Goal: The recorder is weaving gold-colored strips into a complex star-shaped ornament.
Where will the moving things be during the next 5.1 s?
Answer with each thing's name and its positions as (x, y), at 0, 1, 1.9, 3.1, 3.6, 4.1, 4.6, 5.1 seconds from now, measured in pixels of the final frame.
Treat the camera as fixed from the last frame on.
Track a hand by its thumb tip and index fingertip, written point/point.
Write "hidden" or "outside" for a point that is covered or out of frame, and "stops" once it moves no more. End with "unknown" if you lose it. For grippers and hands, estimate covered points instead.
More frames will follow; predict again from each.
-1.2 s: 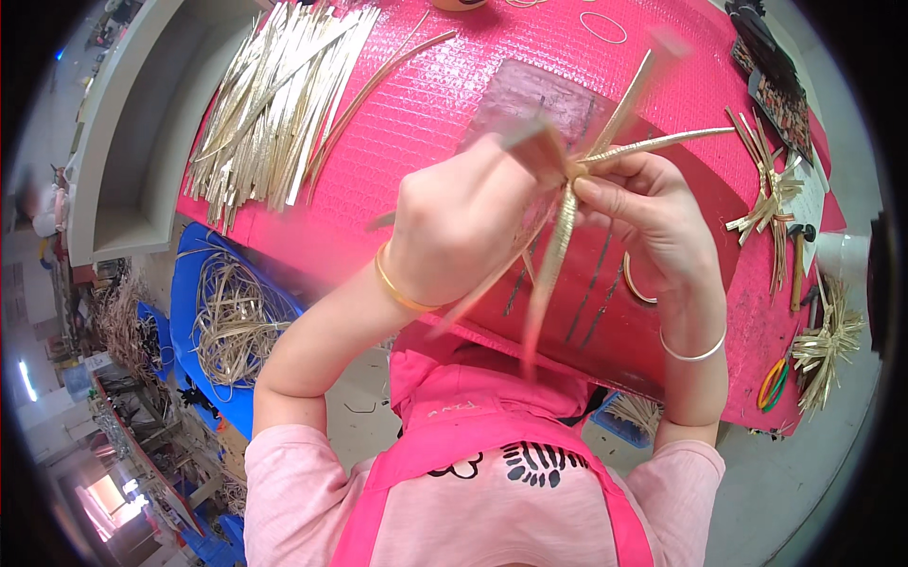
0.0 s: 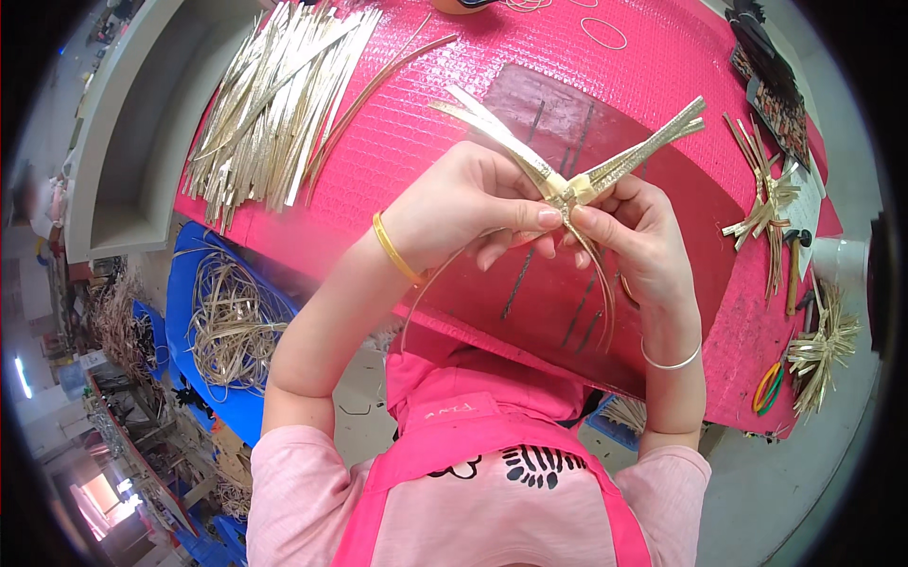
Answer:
woven gold strip ornament: (567, 196) (568, 190) (573, 165) (562, 179) (554, 187) (554, 185) (555, 163) (572, 180)
left hand: (561, 213)/(560, 220) (526, 201)/(533, 180) (555, 179)/(555, 181) (537, 183)/(536, 174) (516, 196)/(522, 179) (525, 208)/(526, 194) (541, 173)/(543, 194) (567, 200)/(566, 203)
right hand: (582, 207)/(568, 194) (576, 207)/(561, 196) (570, 200)/(576, 180) (565, 194)/(557, 184) (561, 206)/(549, 201) (566, 210)/(553, 198) (563, 195)/(571, 177) (581, 199)/(578, 194)

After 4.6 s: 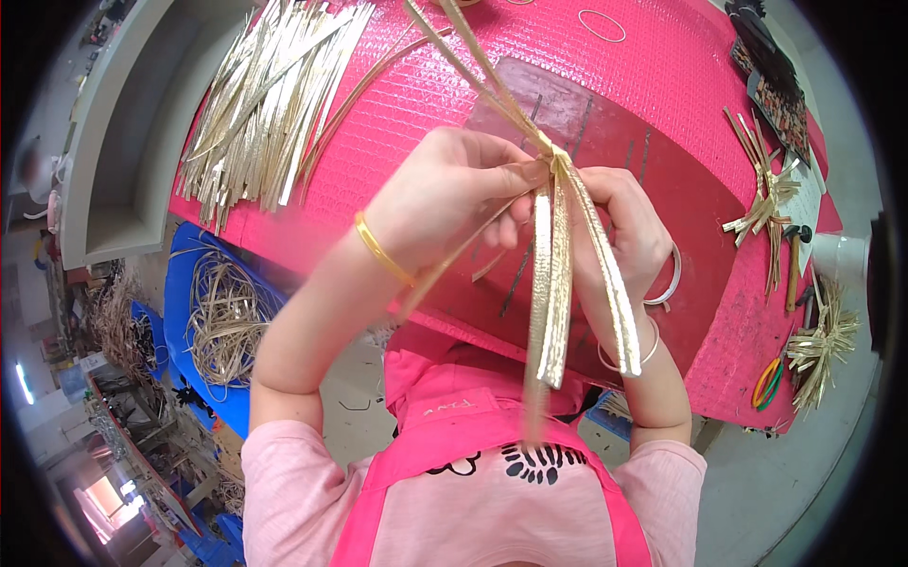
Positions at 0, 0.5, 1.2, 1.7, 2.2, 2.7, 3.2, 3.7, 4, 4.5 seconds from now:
woven gold strip ornament: (555, 162) (573, 179) (569, 193) (565, 182) (549, 173) (559, 168) (562, 152) (574, 165) (590, 181) (574, 183)
left hand: (541, 172)/(543, 193) (568, 200)/(567, 202) (552, 244)/(549, 233) (543, 206)/(529, 207) (523, 200)/(524, 203) (538, 211)/(539, 203) (554, 182)/(553, 183) (564, 205)/(564, 210) (565, 222)/(564, 225) (560, 222)/(563, 230)
right hand: (563, 194)/(571, 176) (582, 199)/(578, 193) (591, 194)/(568, 210) (562, 217)/(559, 214) (556, 210)/(555, 196) (561, 211)/(559, 199) (566, 201)/(566, 182) (587, 201)/(576, 195) (586, 177)/(585, 173) (583, 206)/(573, 195)

